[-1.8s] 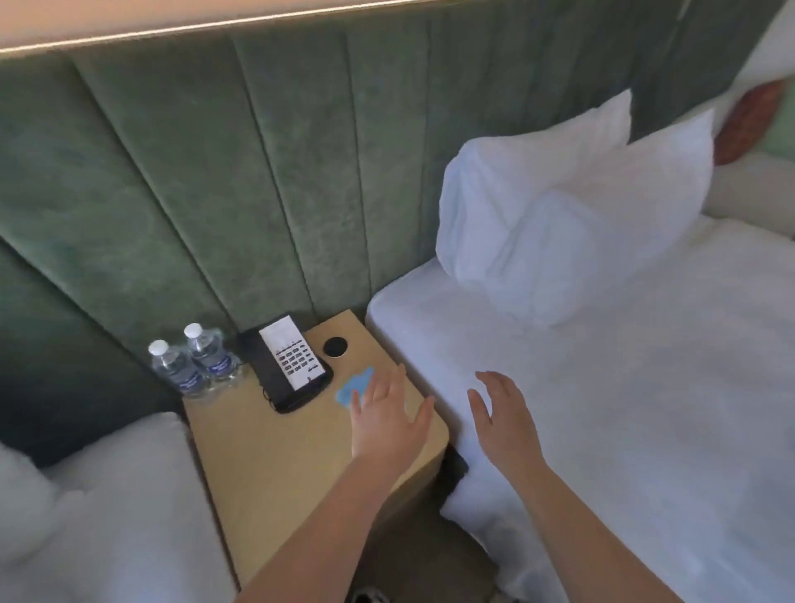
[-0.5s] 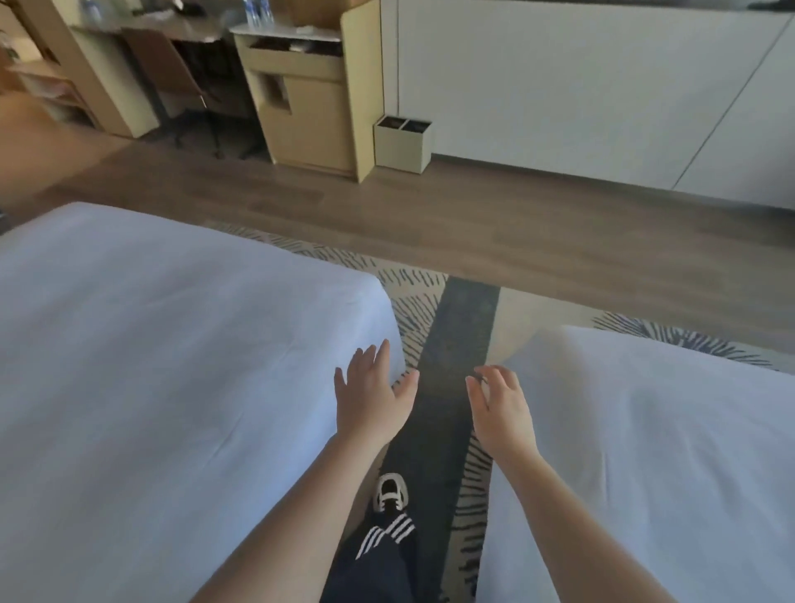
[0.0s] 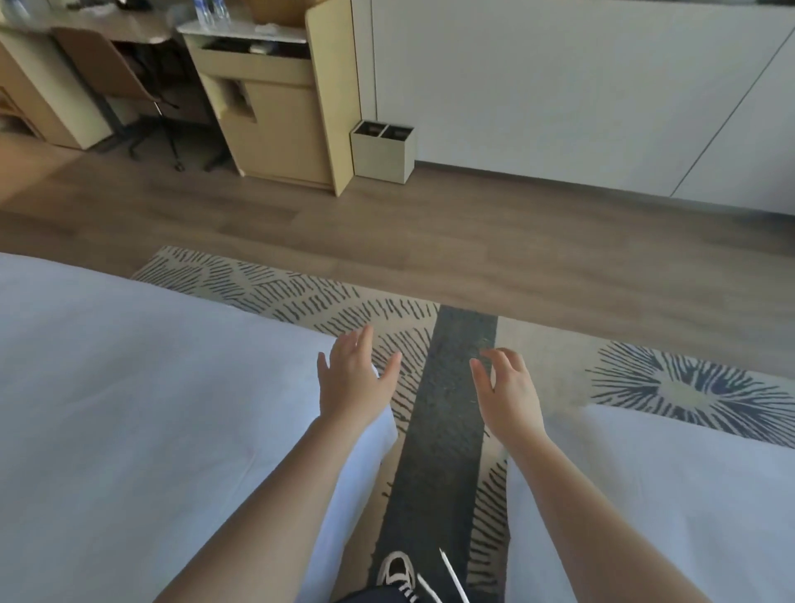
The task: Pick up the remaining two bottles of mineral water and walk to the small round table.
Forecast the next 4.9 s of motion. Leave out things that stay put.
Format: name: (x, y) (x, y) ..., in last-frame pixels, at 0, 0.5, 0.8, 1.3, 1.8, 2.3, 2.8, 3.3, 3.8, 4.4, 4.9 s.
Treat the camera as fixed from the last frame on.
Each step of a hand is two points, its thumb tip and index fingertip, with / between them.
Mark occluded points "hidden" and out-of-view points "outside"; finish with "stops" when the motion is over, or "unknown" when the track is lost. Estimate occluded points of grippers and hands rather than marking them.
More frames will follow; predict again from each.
left hand: (395, 351)/(367, 321) (418, 227)/(392, 215) (416, 169)/(389, 163) (351, 145)/(326, 144) (269, 104)/(246, 102) (227, 81)/(208, 80) (193, 46)/(177, 45) (165, 19)/(154, 14) outside outside outside
right hand: (473, 359)/(480, 349) (474, 228)/(478, 228) (471, 166)/(473, 167) (389, 138)/(390, 138) (298, 99)/(301, 100) (252, 78)/(256, 80) (219, 48)/(223, 49) (192, 27)/(198, 28) (202, 2)/(208, 3) outside outside

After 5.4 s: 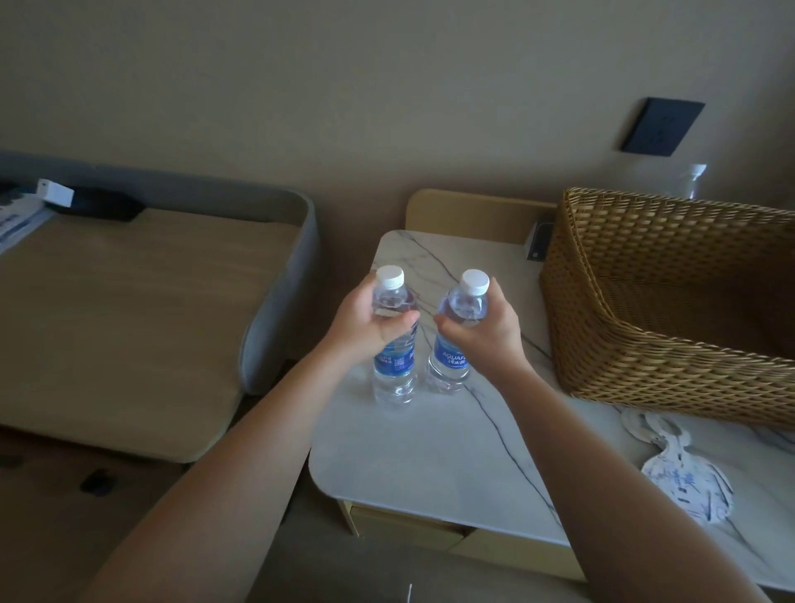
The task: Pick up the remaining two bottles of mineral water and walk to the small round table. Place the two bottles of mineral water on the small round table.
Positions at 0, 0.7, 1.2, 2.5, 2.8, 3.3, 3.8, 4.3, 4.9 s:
clear water bottle with blue label and white cap: (394, 339) (383, 387) outside hidden hidden hidden hidden hidden hidden
clear water bottle with blue label and white cap: (457, 334) (452, 386) (279, 501) hidden hidden hidden hidden hidden hidden
left hand: (418, 316)/(406, 294) (424, 372)/(393, 344) outside unknown
right hand: (434, 317)/(458, 293) (428, 381)/(450, 343) (224, 557)/(232, 478) unknown

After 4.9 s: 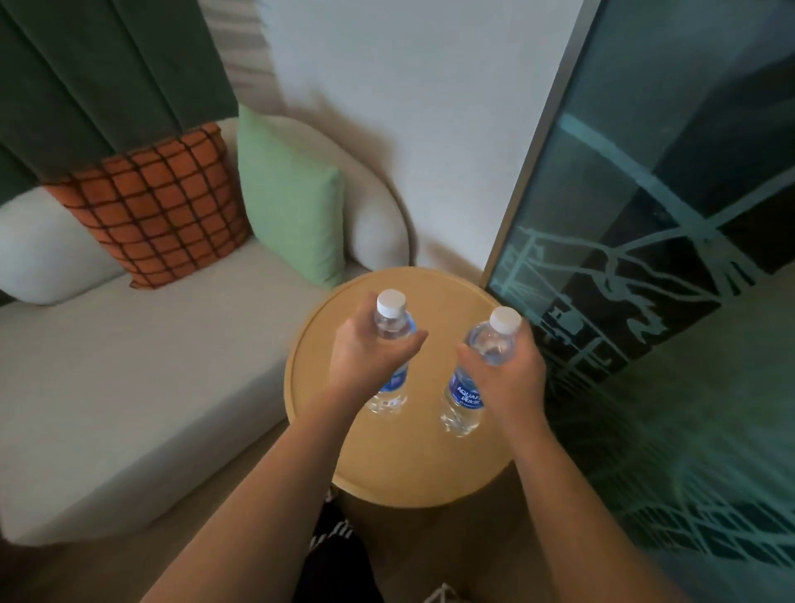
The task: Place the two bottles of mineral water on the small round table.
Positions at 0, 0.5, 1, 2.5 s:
clear water bottle with blue label and white cap: (390, 354) (391, 262) (427, 251) (450, 256)
clear water bottle with blue label and white cap: (478, 374) (457, 285) (481, 274) (481, 280)
left hand: (422, 331)/(397, 320) (418, 249)/(411, 240) (445, 245)/(445, 231) (464, 251)/(449, 238)
right hand: (456, 345)/(483, 321) (446, 262)/(474, 258) (472, 258)/(498, 251) (474, 278)/(505, 266)

